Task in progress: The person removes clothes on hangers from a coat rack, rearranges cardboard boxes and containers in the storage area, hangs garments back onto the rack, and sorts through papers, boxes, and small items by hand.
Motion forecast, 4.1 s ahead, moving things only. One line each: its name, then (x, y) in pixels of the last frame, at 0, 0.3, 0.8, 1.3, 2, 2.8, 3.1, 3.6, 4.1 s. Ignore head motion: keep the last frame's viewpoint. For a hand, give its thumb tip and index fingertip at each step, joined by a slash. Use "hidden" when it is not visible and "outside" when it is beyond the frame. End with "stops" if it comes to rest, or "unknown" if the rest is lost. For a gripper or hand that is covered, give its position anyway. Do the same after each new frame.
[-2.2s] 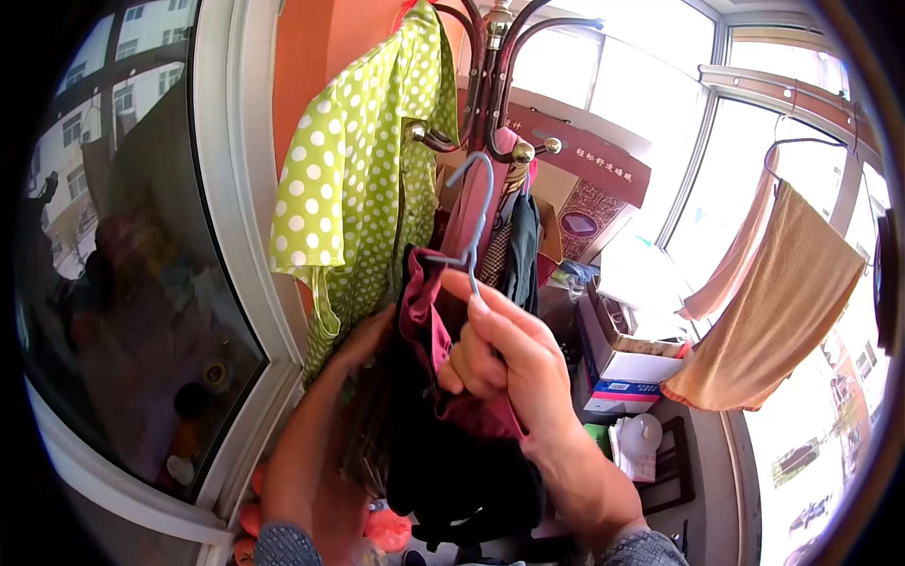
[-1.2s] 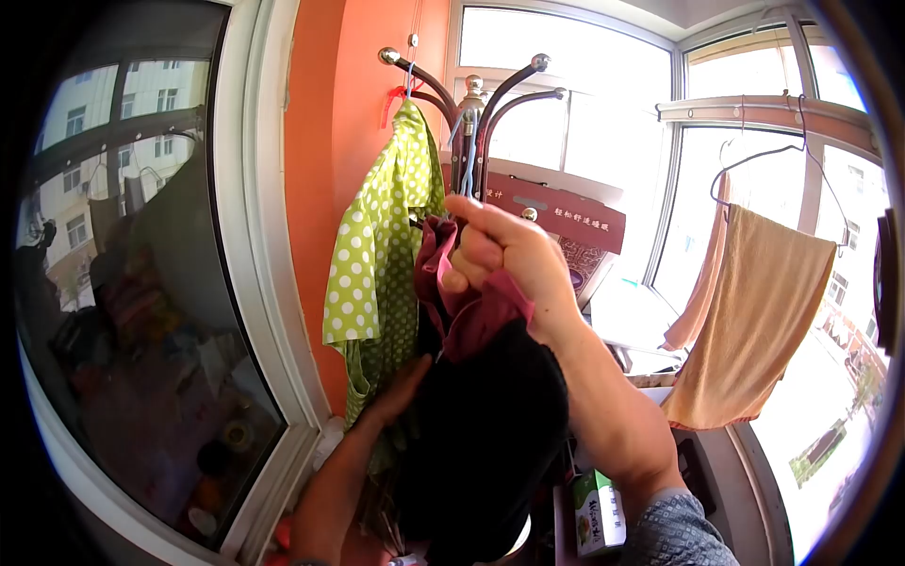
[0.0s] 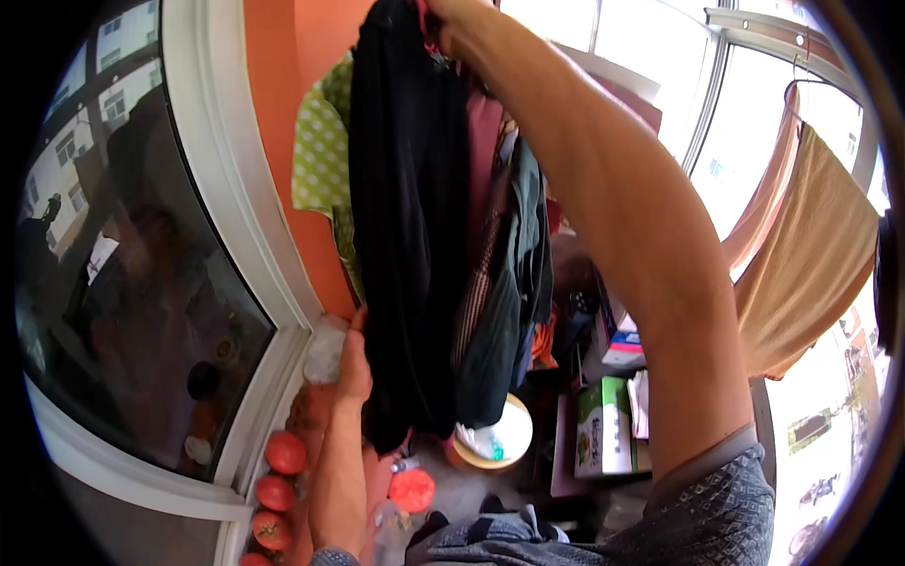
black top with pink collar on blue hanger: (407, 212) (418, 228) (442, 263) (390, 247) (460, 242) (423, 193) (494, 184) (416, 153) (416, 153)
dark green jacket on blue hanger: (506, 283) (506, 283) (491, 364) (550, 337) (551, 277) (526, 266) (517, 275) (495, 282) (512, 275)
houndstooth checked garment: (478, 290) (478, 290) (470, 344) (519, 310) (512, 317) (485, 302) (454, 261) (375, 282) (411, 288)

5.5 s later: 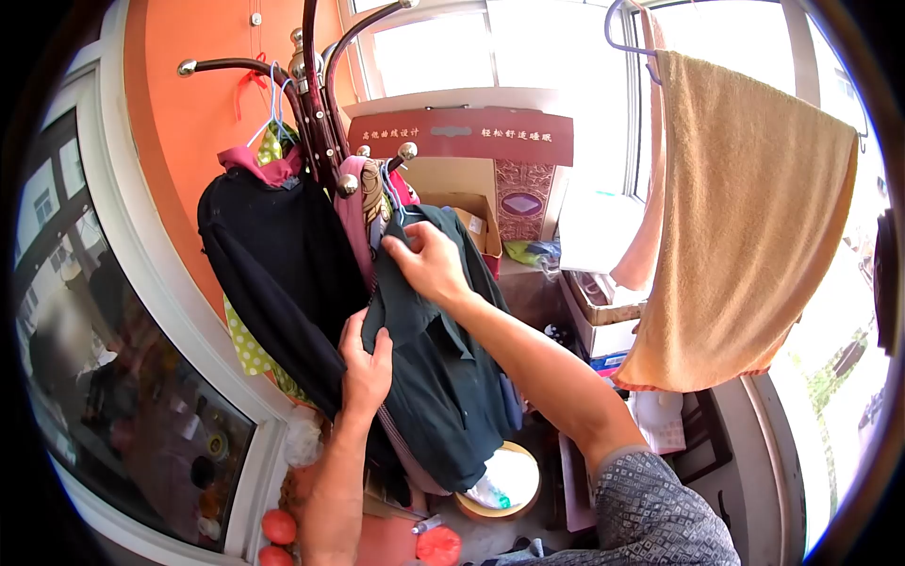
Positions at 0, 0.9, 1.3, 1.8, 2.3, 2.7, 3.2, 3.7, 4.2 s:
dark green jacket on blue hanger: (438, 354) (434, 339) (440, 333) (440, 332) (420, 336) (415, 330) (402, 320) stops
left hand: (382, 329)/(374, 308) (378, 327)/(373, 308) (366, 324)/(362, 305) (369, 329)/(363, 307) (371, 329)/(362, 309) (370, 333)/(361, 314) (338, 352)/(312, 337) (331, 342)/(303, 329) (327, 347)/(304, 333)
right hand: (391, 241)/(411, 230) (397, 201)/(423, 172) (487, 408)/(500, 397) (505, 294)/(516, 288) (437, 324)/(432, 323) (449, 357)/(449, 356) (462, 355)/(465, 347) (447, 351)/(441, 345) (449, 351)/(441, 346)

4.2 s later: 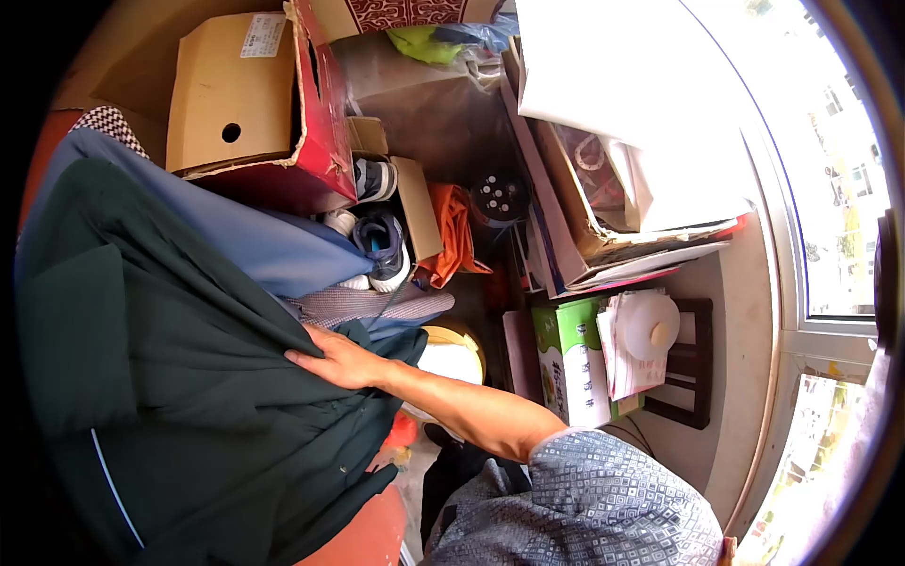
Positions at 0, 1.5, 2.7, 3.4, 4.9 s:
dark green jacket on blue hanger: (191, 382) (201, 386) (211, 370) (200, 376) (251, 370)
large maroon and cream pillow box: (389, 14) (389, 14) outside hidden outside
left hand: outside outside/(170, 549) (183, 565)/(159, 538) (184, 564)/(159, 538) (207, 564)/(183, 542)
right hand: (291, 359)/(280, 326) (325, 344)/(319, 319) unknown

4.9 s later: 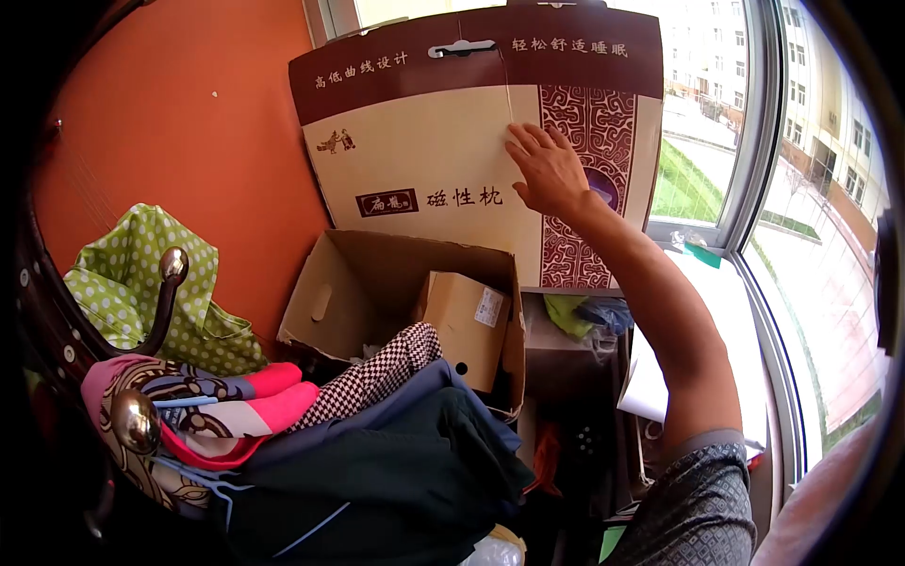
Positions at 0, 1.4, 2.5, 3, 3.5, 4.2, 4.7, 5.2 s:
dark green jacket on blue hanger: (382, 495) (373, 495) (369, 497) (419, 506) (514, 511) stops
large maroon and cream pillow box: (481, 156) (497, 169) (497, 200) (494, 198) (492, 197) (487, 175) stops
open red cardboard box holding a shoebox: (410, 318) (410, 318) (410, 318) (410, 318) (410, 318) (422, 300) (421, 295) (435, 294)
right hand: (518, 182)/(510, 143) (540, 141)/(535, 94) (576, 182)/(574, 147) unknown

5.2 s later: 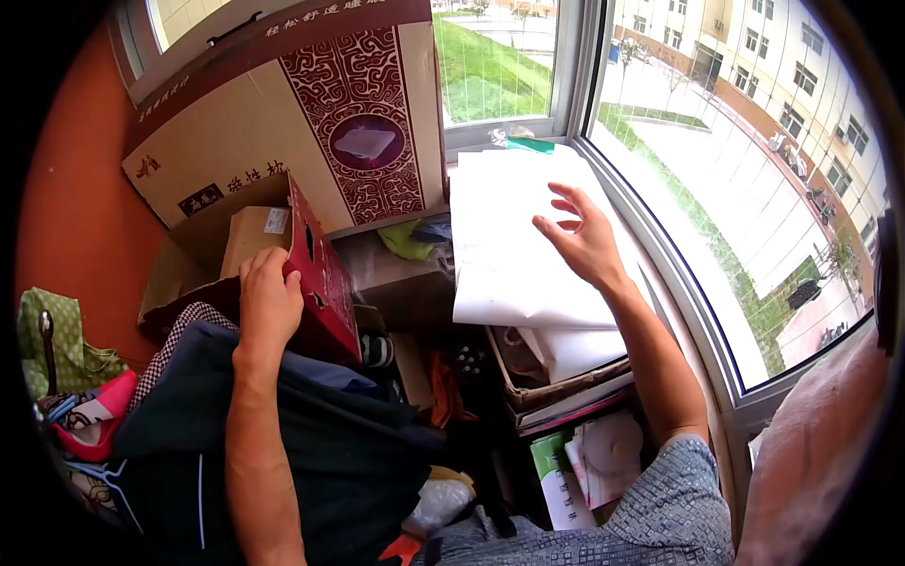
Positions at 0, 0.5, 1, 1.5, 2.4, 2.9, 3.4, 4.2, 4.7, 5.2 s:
dark green jacket on blue hanger: (311, 453) (311, 453) (303, 495) (295, 491) (287, 496) (290, 480) (312, 475) stops
houndstooth checked garment: (172, 337) (172, 337) (197, 327) (178, 331) (168, 346) (169, 332) (175, 317) stops
open red cardboard box holding a shoebox: (254, 269) (242, 274) (267, 274) (259, 275) (266, 278) (279, 277) (284, 274) stops
left hand: (293, 275)/(287, 257) (285, 281)/(277, 266) (291, 276)/(280, 256) (292, 276)/(280, 254) (289, 272)/(282, 257) (289, 271)/(279, 256) (278, 266)/(266, 248) (275, 260)/(264, 242) stops
right hand: (536, 220)/(552, 186) (471, 279)/(477, 233) (288, 440)/(278, 428) (278, 385)/(291, 363) (261, 410)/(271, 438) (303, 403)/(310, 412) (441, 474)/(447, 458) (636, 455)/(639, 475) (624, 464)/(628, 475) (618, 453)/(620, 457)

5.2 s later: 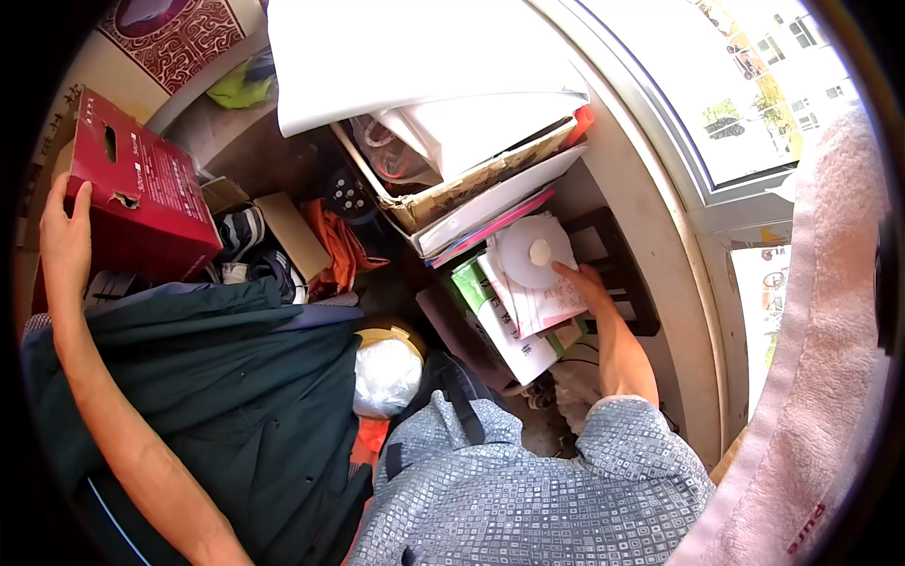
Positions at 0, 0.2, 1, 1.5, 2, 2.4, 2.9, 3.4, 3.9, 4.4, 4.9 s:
open red cardboard box holding a shoebox: (120, 191) (115, 192) (102, 206) (92, 203) (75, 214) (73, 209) (77, 209) (117, 193) (118, 196) (119, 198) (113, 204)
stack of papers with round white lid: (534, 269) (534, 273) (531, 271) (553, 281) (507, 63) (499, 67) (497, 73) (499, 80) stops
brown flat bundle with pink cords: hidden hidden hidden hidden (525, 297) (525, 297) (525, 297) (526, 283) (529, 293) (539, 347) (522, 337)
right hand: (556, 267)/(559, 271) (556, 274)/(554, 282) (557, 262)/(552, 264) (619, 298)/(592, 246) (548, 19)/(561, 42) (548, 20)/(550, 48) (515, 23)/(537, 40) (543, 299)/(561, 293) (550, 325)/(549, 321) (562, 372)/(560, 370) (550, 358)/(545, 356)

